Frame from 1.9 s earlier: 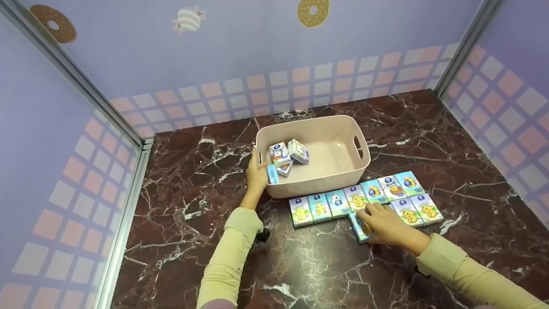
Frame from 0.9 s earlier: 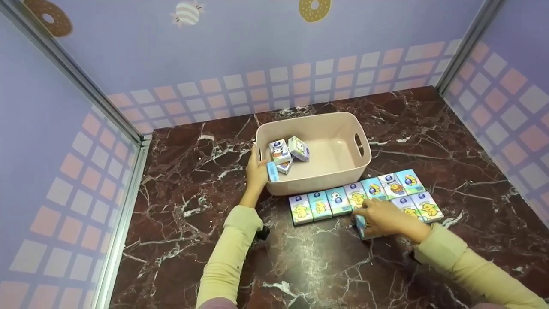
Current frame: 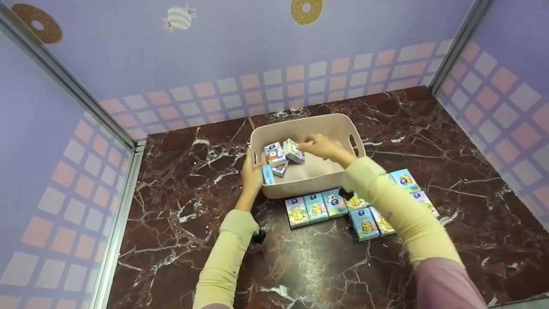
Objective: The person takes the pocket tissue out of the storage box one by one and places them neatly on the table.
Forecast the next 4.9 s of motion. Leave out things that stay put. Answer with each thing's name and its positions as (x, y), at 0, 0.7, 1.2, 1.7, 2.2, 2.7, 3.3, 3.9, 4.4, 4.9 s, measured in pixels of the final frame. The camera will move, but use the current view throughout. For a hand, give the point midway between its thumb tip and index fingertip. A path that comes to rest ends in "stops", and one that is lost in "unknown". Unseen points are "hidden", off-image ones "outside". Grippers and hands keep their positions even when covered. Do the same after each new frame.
lilac-green tissue pack with white cartoon: (293, 151) (293, 151) (287, 150) (288, 158) (303, 141) (322, 158) (338, 205) (343, 234) stops
right hand: (298, 142) (284, 139) (280, 148) (288, 158) (300, 142) (317, 160) (331, 205) (339, 231) (337, 224) (293, 170)

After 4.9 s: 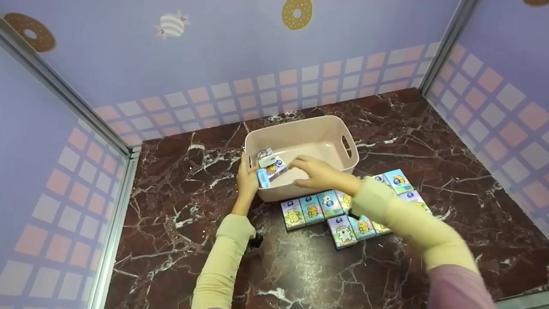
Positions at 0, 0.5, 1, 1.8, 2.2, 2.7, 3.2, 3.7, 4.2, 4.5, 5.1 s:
blue tissue pack with pink cartoon: (263, 179) (263, 179) (262, 178) (269, 167) (276, 158) (294, 209) (312, 239) (320, 242) (319, 238) stops
right hand: (287, 172) (266, 166) (259, 174) (270, 165) (279, 157) (297, 203) (314, 232) (315, 239) (311, 243) (307, 236) (285, 166)

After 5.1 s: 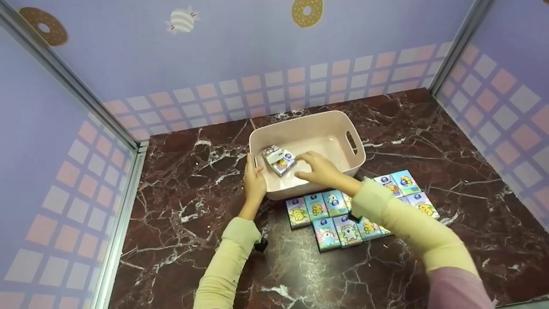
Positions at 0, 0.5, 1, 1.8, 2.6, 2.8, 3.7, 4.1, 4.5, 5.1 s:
lilac tissue pack with orange cartoon: (284, 162) (282, 163) (282, 167) (284, 164) (284, 173) (284, 170) (284, 167) (295, 211) (303, 238) (305, 240)
right hand: (291, 164) (281, 161) (283, 162) (276, 164) (284, 174) (282, 171) (276, 164) (289, 207) (298, 233) (303, 237)

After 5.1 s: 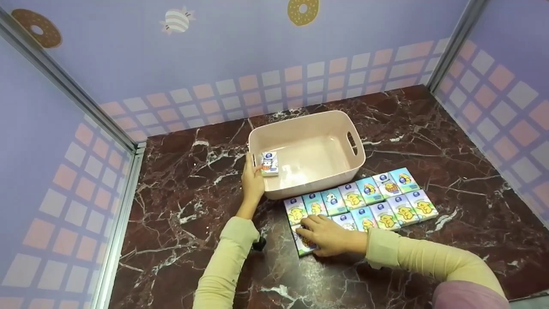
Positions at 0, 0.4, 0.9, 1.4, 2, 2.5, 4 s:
white tissue pack with white and orange cartoon: (269, 163) (269, 163) (269, 163) (270, 163) (270, 163) (268, 165) (294, 150)
right hand: (302, 236) (296, 228) (274, 164) (271, 163) (270, 168) (270, 173) (294, 145)

